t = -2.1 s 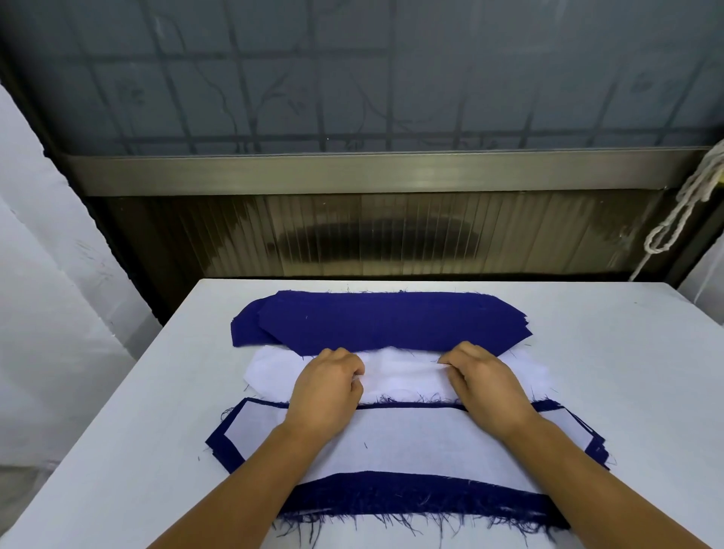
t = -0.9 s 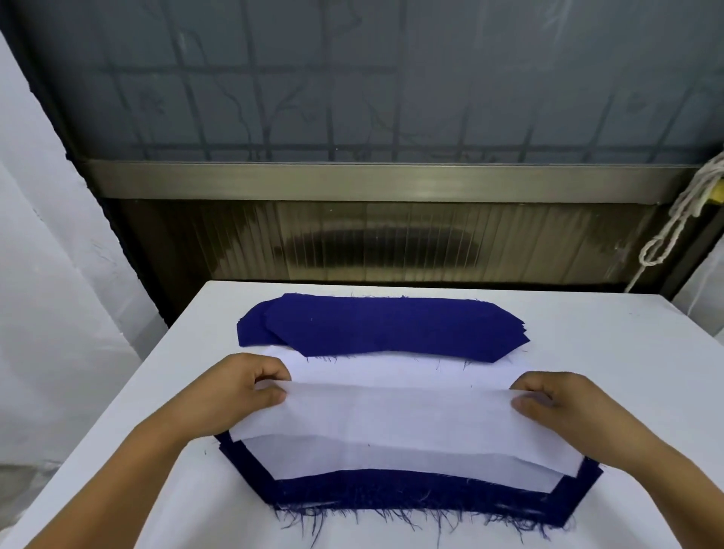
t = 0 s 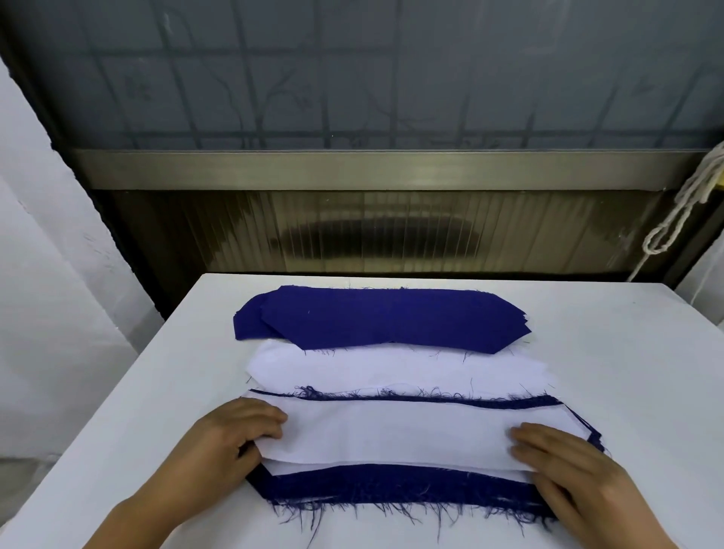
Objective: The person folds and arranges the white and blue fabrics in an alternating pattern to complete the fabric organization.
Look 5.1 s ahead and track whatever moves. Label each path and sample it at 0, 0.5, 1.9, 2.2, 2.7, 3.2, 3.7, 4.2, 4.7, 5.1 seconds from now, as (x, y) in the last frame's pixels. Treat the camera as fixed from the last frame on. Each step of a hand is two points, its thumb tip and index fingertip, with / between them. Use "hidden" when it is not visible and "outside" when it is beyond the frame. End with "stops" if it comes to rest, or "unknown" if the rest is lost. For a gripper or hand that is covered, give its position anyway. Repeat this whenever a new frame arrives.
blue fabric piece: (396, 317) (396, 317) (396, 317) (395, 314) (396, 312) (398, 385) (402, 417) (405, 431) (406, 436) (407, 440)
left hand: (253, 454)/(280, 446) (306, 436)/(287, 442) (352, 344)/(345, 313) (353, 343)/(344, 317) (333, 332)/(338, 325) (298, 360)/(309, 355) (298, 424)/(301, 423) (303, 458)/(306, 451) (306, 455)/(309, 458) (333, 445)/(309, 461)
right hand: (535, 452)/(513, 448) (517, 452)/(506, 446) (449, 350)/(448, 321) (457, 333)/(452, 326) (466, 336)/(457, 330) (496, 382)/(492, 389) (527, 433)/(511, 430) (532, 449)/(522, 449) (530, 457)/(525, 457) (505, 424)/(507, 437)

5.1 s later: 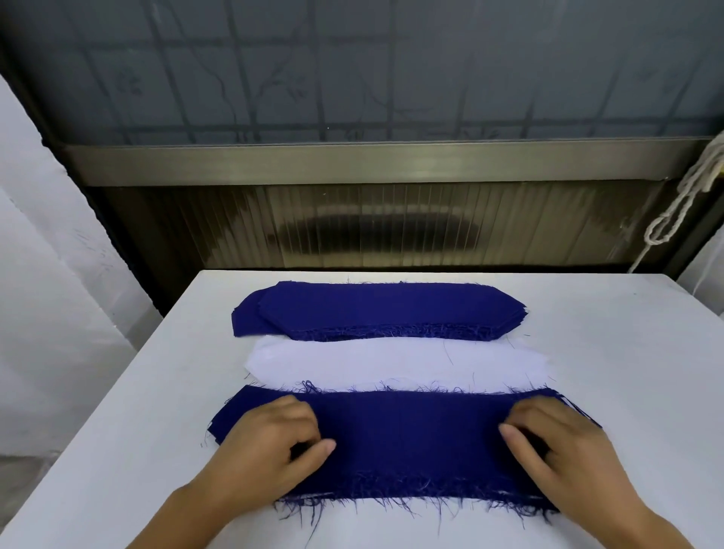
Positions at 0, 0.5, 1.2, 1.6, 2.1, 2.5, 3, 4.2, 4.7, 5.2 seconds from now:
blue fabric piece: (393, 306) (393, 306) (393, 306) (391, 306) (394, 305) (393, 304) (393, 304) (395, 301) (394, 299) (396, 410)
left hand: (332, 441)/(309, 458) (342, 373)/(333, 388) (346, 324)/(340, 293) (330, 331)/(341, 304) (333, 327)/(337, 301) (320, 347)/(331, 344) (331, 325)/(335, 334) (328, 320)/(330, 316) (303, 300)/(309, 290) (297, 374)/(308, 377)
right hand: (506, 418)/(507, 432) (442, 383)/(443, 390) (449, 335)/(450, 306) (461, 326)/(454, 319) (464, 322)/(455, 314) (464, 325)/(458, 322) (463, 321)/(456, 318) (472, 317)/(465, 314) (487, 303)/(476, 297) (490, 377)/(492, 390)

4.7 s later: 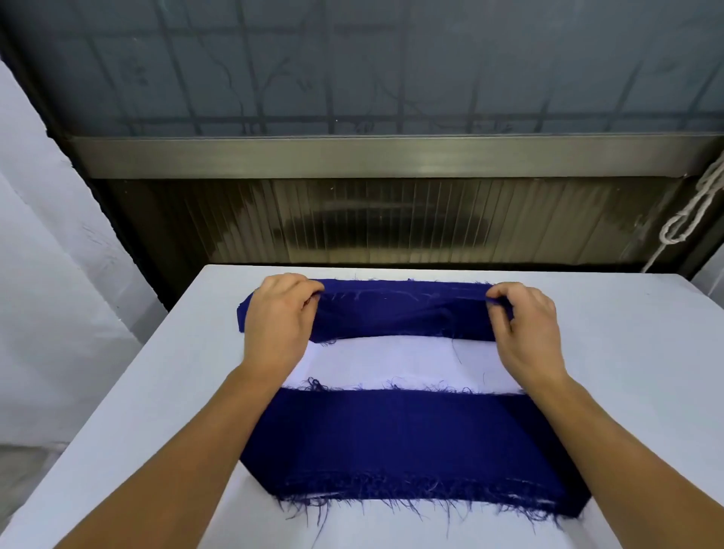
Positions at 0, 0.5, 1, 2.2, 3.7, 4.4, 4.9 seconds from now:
blue fabric piece: (404, 297) (407, 414) (424, 430) (424, 441) stops
left hand: (310, 296)/(316, 286) (304, 372)/(315, 375) (305, 439)/(309, 429) (325, 434)/(297, 453) (364, 366)/(364, 362) (365, 359)/(365, 358) (350, 353)/(354, 346)
right hand: (498, 302)/(487, 296) (502, 378)/(504, 392) (553, 443)/(520, 434) (514, 446)/(510, 447) (469, 354)/(467, 368) (471, 346)/(470, 358) (461, 364)/(465, 354)

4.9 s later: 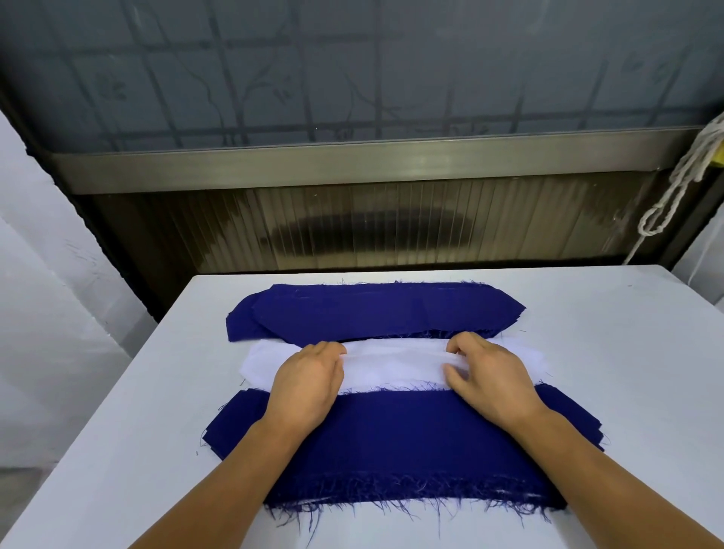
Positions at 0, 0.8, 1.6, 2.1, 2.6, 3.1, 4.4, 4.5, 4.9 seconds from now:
white fabric piece: (396, 363) (391, 414) (400, 427) stops
white fabric piece: hidden (394, 366) (394, 366) (394, 366) (394, 366) (394, 366) (394, 367) (394, 365) (394, 392)
left hand: (338, 357)/(342, 350) (281, 393)/(289, 396) (280, 446)/(297, 442) (294, 458)/(301, 445) (335, 405)/(320, 417) (349, 376)/(349, 352) (326, 379)/(336, 369) (323, 373)/(330, 364) (289, 377)/(300, 377)
right hand: (447, 363)/(451, 353) (497, 383)/(503, 394) (529, 447)/(512, 442) (516, 448)/(513, 443) (473, 403)/(483, 416) (454, 380)/(456, 373) (451, 386)/(458, 365) (464, 381)/(462, 360) (506, 388)/(490, 398)

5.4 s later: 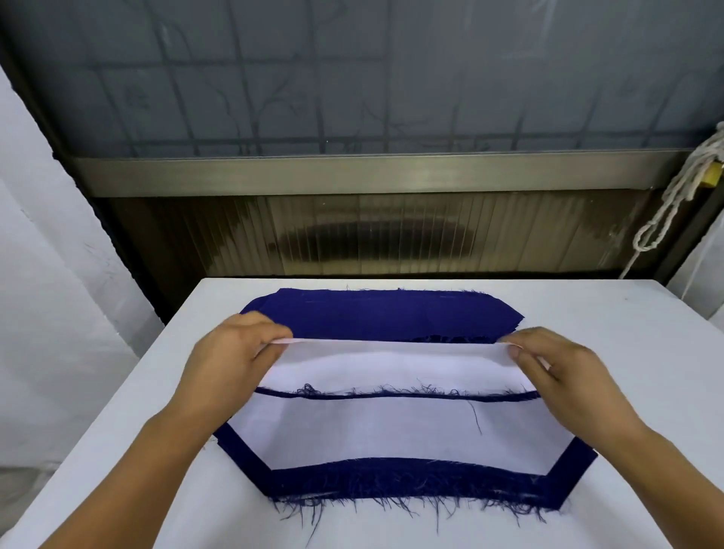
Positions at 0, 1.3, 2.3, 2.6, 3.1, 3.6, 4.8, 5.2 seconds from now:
white fabric piece: (395, 344) (404, 428) stops
blue fabric piece: (389, 315) (389, 315) (389, 315) (389, 315) (392, 312) (394, 317) (403, 387) (404, 424)
left hand: (277, 343)/(290, 336) (323, 426)/(310, 432) (310, 362)/(326, 346) (353, 337)/(353, 308) (331, 345)/(342, 339) (338, 334)/(342, 324) (287, 401)/(298, 398) (285, 437)/(293, 431)
right hand: (515, 345)/(499, 351) (508, 416)/(497, 421) (495, 369)/(486, 359) (456, 340)/(448, 316) (461, 334)/(454, 336) (463, 337)/(456, 333) (525, 402)/(511, 403) (528, 438)/(510, 439)

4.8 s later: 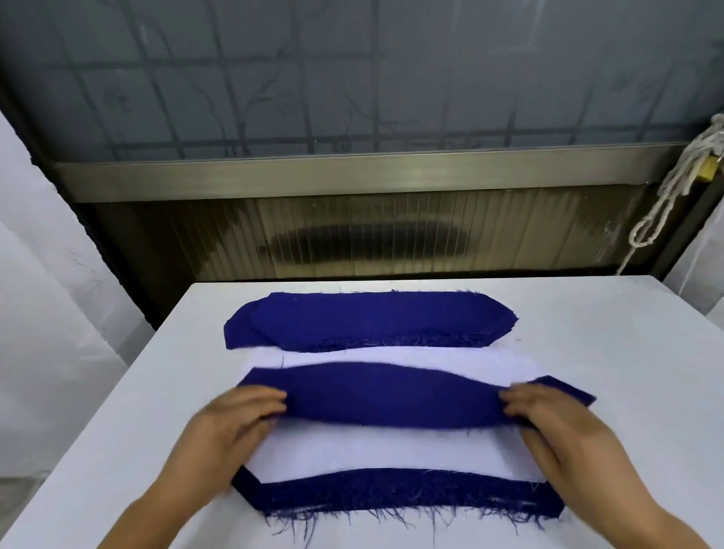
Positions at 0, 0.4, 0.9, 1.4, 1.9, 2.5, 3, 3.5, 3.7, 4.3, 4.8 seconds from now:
blue fabric piece: (396, 395) (398, 433) (398, 437) (398, 442) stops
left hand: (277, 413)/(289, 409) (275, 450)/(284, 442) (279, 458)/(286, 456) (332, 440)/(310, 451) (316, 413)/(297, 428) (335, 336)/(334, 309) (327, 336)/(331, 323) (323, 344)/(326, 343) (322, 338)/(327, 343) (352, 354)/(361, 342) (354, 358)/(364, 324)
right hand: (521, 409)/(507, 410) (525, 446)/(507, 446) (523, 453)/(506, 453) (479, 437)/(473, 437) (471, 411)/(478, 424) (460, 338)/(454, 315) (465, 329)/(456, 323) (465, 332)/(459, 334) (463, 334)/(461, 335) (454, 331)/(457, 334) (459, 324)/(465, 333)

